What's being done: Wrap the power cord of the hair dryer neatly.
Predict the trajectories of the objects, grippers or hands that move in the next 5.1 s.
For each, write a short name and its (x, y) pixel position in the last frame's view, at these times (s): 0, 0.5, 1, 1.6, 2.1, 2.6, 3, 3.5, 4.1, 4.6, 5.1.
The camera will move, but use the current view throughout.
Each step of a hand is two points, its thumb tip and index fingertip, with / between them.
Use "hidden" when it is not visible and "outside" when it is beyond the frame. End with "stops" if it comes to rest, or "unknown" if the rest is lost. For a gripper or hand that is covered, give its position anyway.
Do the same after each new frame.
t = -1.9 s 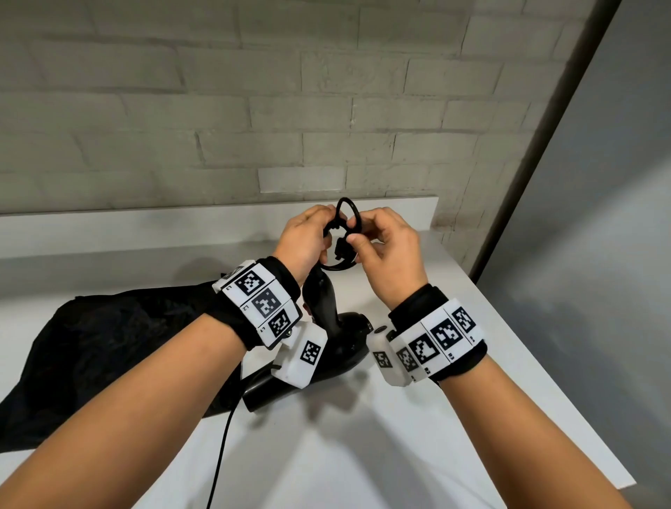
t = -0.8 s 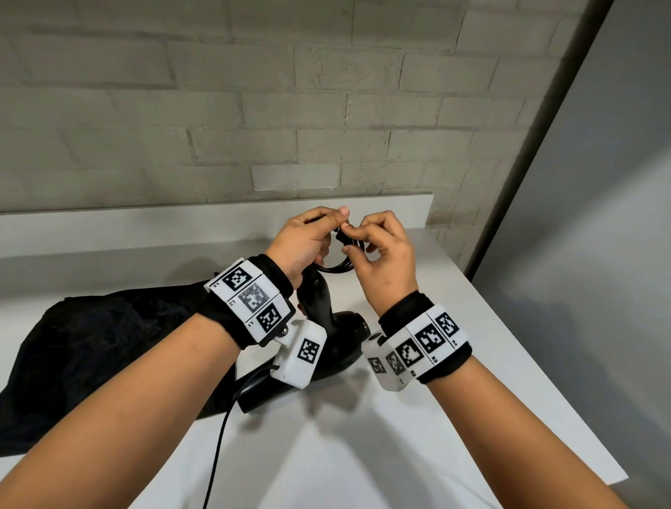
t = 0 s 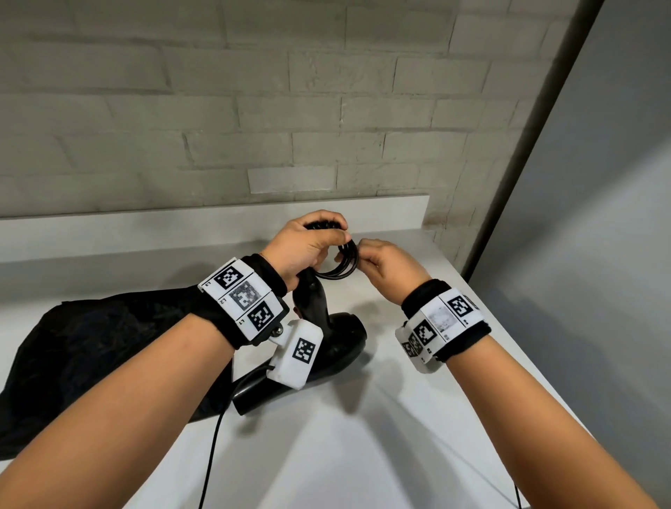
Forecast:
left hand: (346, 239)/(345, 229) (352, 232)/(352, 233) (342, 221)/(343, 232) (335, 212)/(337, 227) (338, 212)/(346, 218) (340, 208)/(346, 228) (346, 205)/(340, 232) (351, 227)/(344, 229) (348, 213)/(347, 227) (323, 209)/(342, 220) (325, 213)/(344, 211)
right hand: (350, 258)/(346, 263) (365, 211)/(361, 210) (368, 216)/(361, 217) (342, 239)/(342, 238) (344, 233)/(343, 227) (342, 232)/(340, 227) (340, 241)/(348, 228) (335, 242)/(347, 230) (345, 254)/(353, 266) (353, 302)/(363, 279) (341, 380)/(323, 322)

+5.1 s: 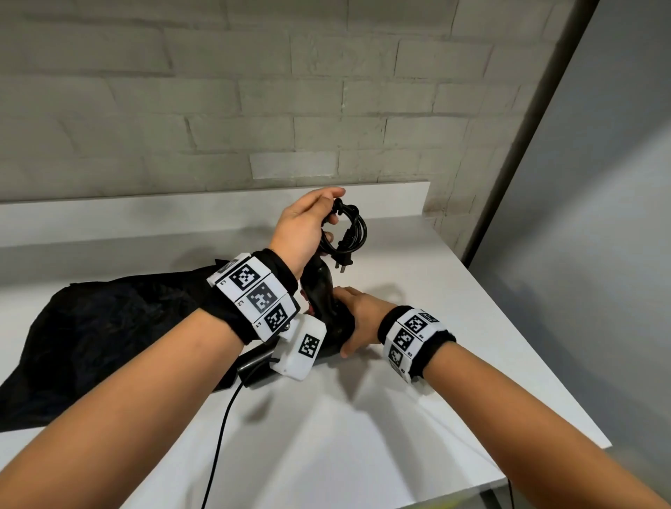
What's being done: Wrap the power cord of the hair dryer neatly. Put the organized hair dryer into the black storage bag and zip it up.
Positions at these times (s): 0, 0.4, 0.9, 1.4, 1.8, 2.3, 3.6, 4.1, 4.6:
black hair dryer: (330, 320) (318, 327) (322, 317) (336, 292) (352, 278) (372, 279) (398, 271) (405, 283) (405, 283)
black power cord with plug: (345, 230) (330, 228) (318, 219) (279, 213) (276, 244) (296, 295) (308, 314) stops
black zippered storage bag: (107, 335) (107, 335) (107, 335) (107, 335) (107, 335) (107, 335) (107, 335) (126, 339) (109, 344)
left hand: (328, 193)/(347, 191) (351, 254)/(346, 211) (325, 251)/(323, 207) (304, 226)/(275, 203) (292, 251)/(270, 236) (291, 308)/(287, 293) (243, 322)/(242, 305) (116, 321)/(125, 286) (143, 289)/(140, 289)
right hand: (343, 356)/(326, 302) (343, 357)/(328, 306) (351, 328)/(357, 283) (303, 360)/(330, 295) (370, 336)/(349, 296) (418, 324)/(399, 269) (347, 292)/(349, 257) (210, 307)/(208, 289) (195, 284)/(215, 276)

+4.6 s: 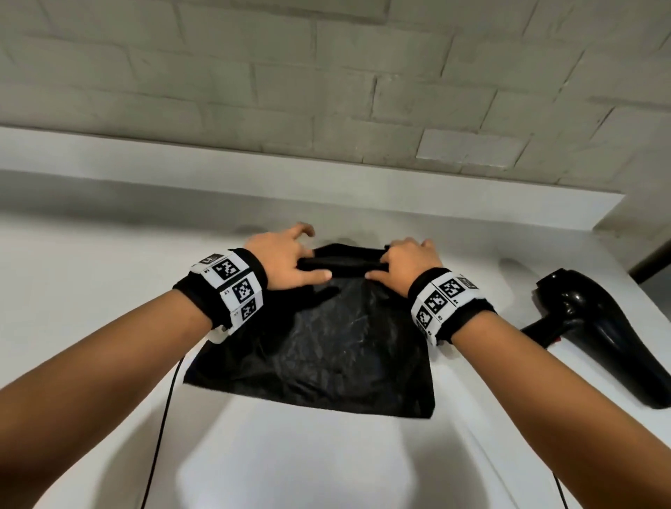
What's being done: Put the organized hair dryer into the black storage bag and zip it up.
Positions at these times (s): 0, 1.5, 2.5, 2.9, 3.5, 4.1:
black hair dryer: (589, 318) (589, 318) (589, 318) (589, 318) (591, 314) (594, 196)
black power cord with plug: (463, 327) (463, 327) (463, 327) (463, 327) (492, 338) (477, 273)
black zippered storage bag: (325, 338) (375, 295) (384, 321) (386, 313) (405, 331) (419, 341)
left hand: (326, 271)/(309, 265) (314, 255)/(297, 243) (304, 313)/(319, 265) (330, 293)/(328, 260) (347, 330)/(343, 274) (342, 316)/(365, 279)
right hand: (366, 272)/(380, 265) (448, 294)/(430, 291) (453, 300)/(434, 288) (500, 320)/(531, 306) (513, 352)/(528, 349) (504, 272)/(523, 261)

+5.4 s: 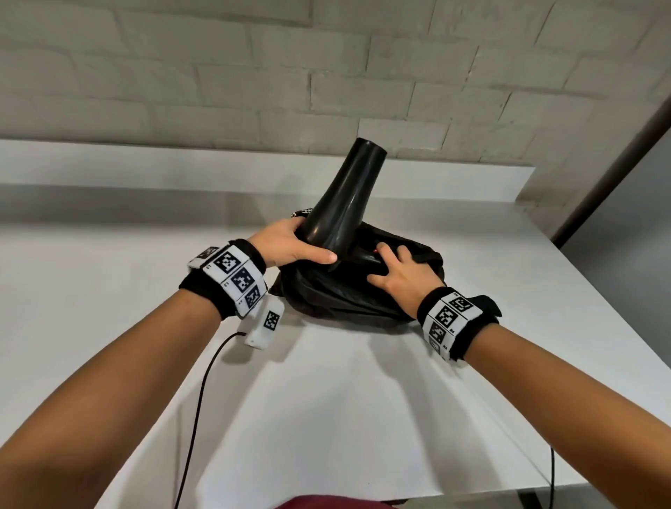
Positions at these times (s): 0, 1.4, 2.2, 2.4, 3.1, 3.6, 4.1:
black hair dryer: (338, 218) (358, 197) hidden hidden hidden hidden hidden
black zippered storage bag: (351, 289) (356, 277) (356, 272) (356, 269) (385, 251) (382, 256) (371, 260)
left hand: (338, 260)/(331, 236) (334, 194)/(344, 166) (359, 217)/(361, 165) (354, 212)/(348, 171) (350, 208)/(345, 165) (350, 213)/(343, 167) (346, 202)/(346, 168)
right hand: (393, 290)/(368, 276) (376, 283)/(358, 258) (381, 284)/(367, 274) (384, 283)/(373, 268) (488, 202)/(480, 213) (447, 196)/(463, 171) (348, 187)/(346, 190)

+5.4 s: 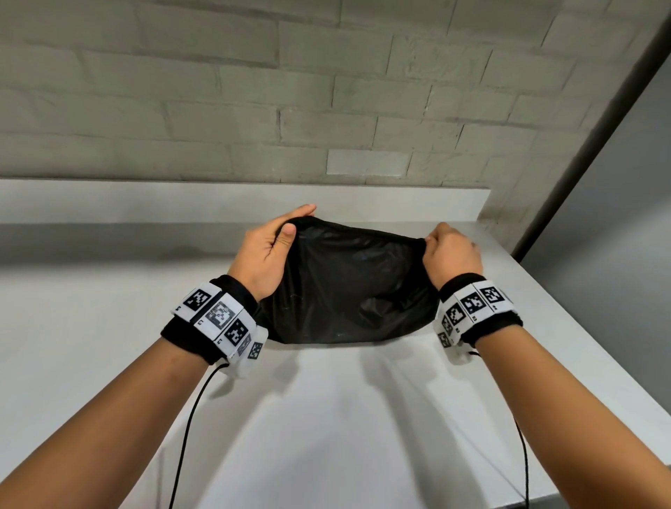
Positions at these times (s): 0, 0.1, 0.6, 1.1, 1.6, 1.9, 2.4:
black zippered storage bag: (350, 283) (354, 284) (352, 285) (352, 282) (352, 264) (363, 256) (353, 243)
left hand: (295, 217)/(315, 203) (292, 215)/(311, 203) (314, 230)/(314, 215) (321, 266)/(306, 238) (324, 271)/(314, 233) (333, 239)/(320, 231) (322, 223)/(324, 222)
right hand: (433, 236)/(434, 238) (457, 235)/(459, 235) (433, 260)/(443, 260) (435, 264)/(435, 285) (426, 252)/(412, 230) (424, 234)/(411, 216) (414, 229)/(399, 214)

